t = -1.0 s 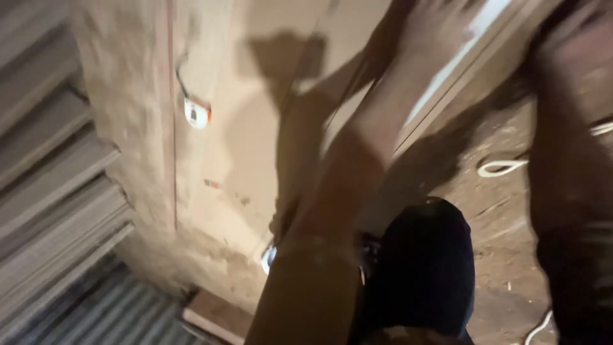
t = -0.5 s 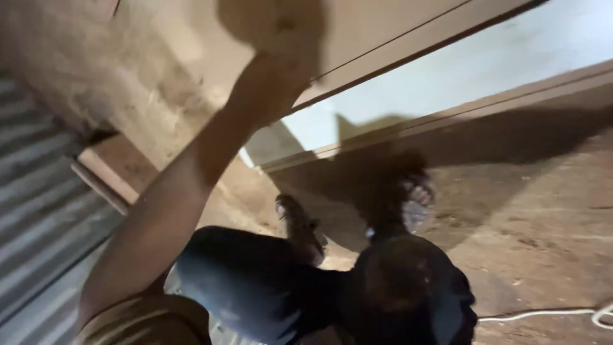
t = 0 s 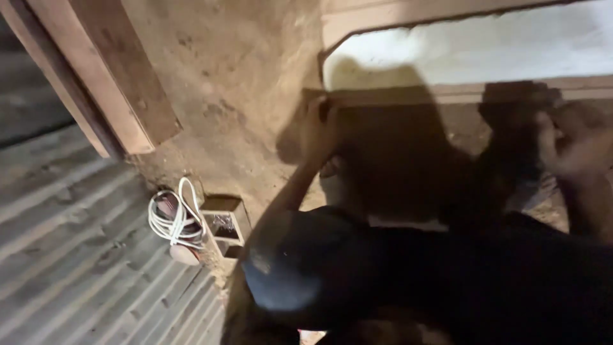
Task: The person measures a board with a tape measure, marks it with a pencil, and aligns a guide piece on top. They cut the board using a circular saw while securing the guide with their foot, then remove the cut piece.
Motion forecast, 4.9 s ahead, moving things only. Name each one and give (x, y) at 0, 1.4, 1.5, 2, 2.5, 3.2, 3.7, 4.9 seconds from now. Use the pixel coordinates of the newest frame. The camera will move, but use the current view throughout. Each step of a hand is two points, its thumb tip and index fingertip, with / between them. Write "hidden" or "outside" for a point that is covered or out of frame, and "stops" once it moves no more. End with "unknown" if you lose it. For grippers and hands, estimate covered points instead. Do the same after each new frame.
long thin wooden strip: (536, 95) (587, 134) (590, 132) outside outside outside outside outside
left hand: (335, 109)/(324, 98) (359, 110)/(346, 103) (361, 110)/(341, 100) (360, 117)/(347, 101) (354, 115)/(344, 107) (345, 128)/(347, 132) (342, 136)/(344, 143) (366, 200)/(372, 187)
right hand: (542, 122)/(546, 119) (503, 135)/(501, 129) (510, 134)/(509, 126) (512, 129)/(514, 125) (520, 122)/(524, 120) (559, 146)/(572, 141) (594, 129)/(581, 136) outside

